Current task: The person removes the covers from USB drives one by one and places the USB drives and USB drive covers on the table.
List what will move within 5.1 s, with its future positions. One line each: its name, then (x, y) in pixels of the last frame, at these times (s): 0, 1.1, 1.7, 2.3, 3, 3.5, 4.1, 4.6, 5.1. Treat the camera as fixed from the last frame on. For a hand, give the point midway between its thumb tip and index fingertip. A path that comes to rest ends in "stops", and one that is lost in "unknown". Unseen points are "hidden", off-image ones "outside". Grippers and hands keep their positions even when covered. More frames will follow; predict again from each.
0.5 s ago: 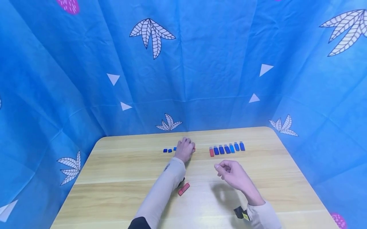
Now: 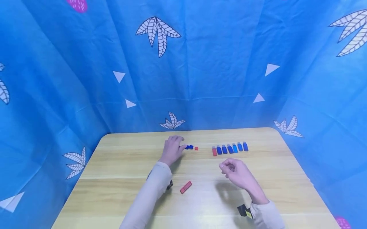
red USB drive: (187, 186) (187, 186) (185, 188) (185, 186) (183, 172) (185, 165) (186, 176) (186, 182) (203, 173)
red USB drive cover: (182, 191) (182, 191) (181, 191) (180, 188) (177, 171) (178, 162) (180, 173) (180, 177) hidden
left hand: (183, 143) (156, 186) (157, 189) (160, 189) (163, 184) (169, 174) (180, 173) (182, 180) (114, 167)
right hand: (218, 168) (186, 170) (184, 185) (187, 188) (185, 176) (185, 171) (185, 181) (184, 189) (200, 180)

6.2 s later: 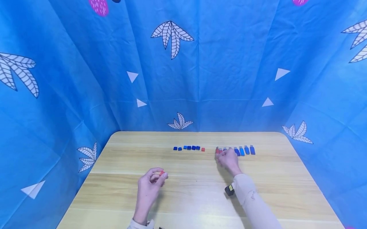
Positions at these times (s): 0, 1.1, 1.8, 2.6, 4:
red USB drive cover: (162, 173) (176, 176) hidden hidden (209, 150)
left hand: (163, 173) (178, 177) (194, 160) (205, 147) (194, 121)
right hand: (215, 159) (217, 159) (225, 159) (232, 160) (265, 140)

